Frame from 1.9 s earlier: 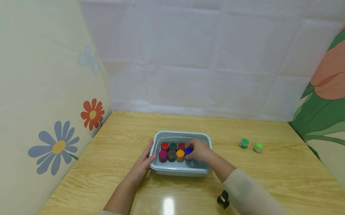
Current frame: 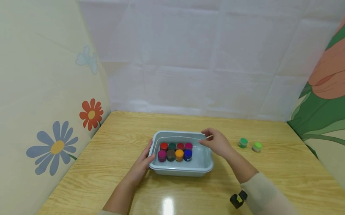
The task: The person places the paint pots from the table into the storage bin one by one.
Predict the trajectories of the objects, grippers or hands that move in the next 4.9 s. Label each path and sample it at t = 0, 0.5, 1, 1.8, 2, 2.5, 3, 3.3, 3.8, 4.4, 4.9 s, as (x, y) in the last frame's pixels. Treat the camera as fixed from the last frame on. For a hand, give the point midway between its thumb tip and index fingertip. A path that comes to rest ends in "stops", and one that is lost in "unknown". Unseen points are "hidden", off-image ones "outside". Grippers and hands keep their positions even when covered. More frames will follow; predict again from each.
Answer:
lime green paint pot: (257, 147) (257, 147) (257, 147) (257, 146) (258, 146) (257, 146) (254, 142) (251, 139) (236, 135) (213, 136) (189, 144)
right hand: (189, 136) (211, 132) (231, 133) (244, 140) (244, 141) (244, 142) (241, 138) (237, 135) (222, 131) (199, 134) (176, 143)

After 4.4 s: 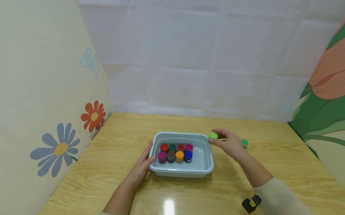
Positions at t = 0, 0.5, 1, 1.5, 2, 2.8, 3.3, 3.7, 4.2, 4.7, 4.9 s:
lime green paint pot: (213, 137) (189, 146) (178, 155) (176, 159) (175, 159) (174, 164) stops
right hand: (199, 135) (176, 144) (164, 154) (161, 158) (161, 159) (163, 157) (173, 145) (191, 135) (214, 131) (227, 132) (229, 135)

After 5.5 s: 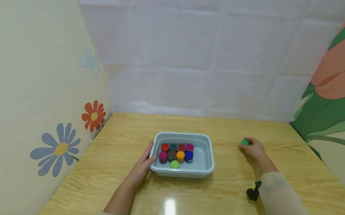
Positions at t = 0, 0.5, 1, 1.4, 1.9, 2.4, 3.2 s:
emerald green paint pot: (244, 143) (233, 140) (223, 135) (210, 136) (193, 145) (185, 156) (184, 160)
right hand: (230, 140) (219, 137) (208, 131) (195, 133) (179, 143) (171, 156) (169, 159)

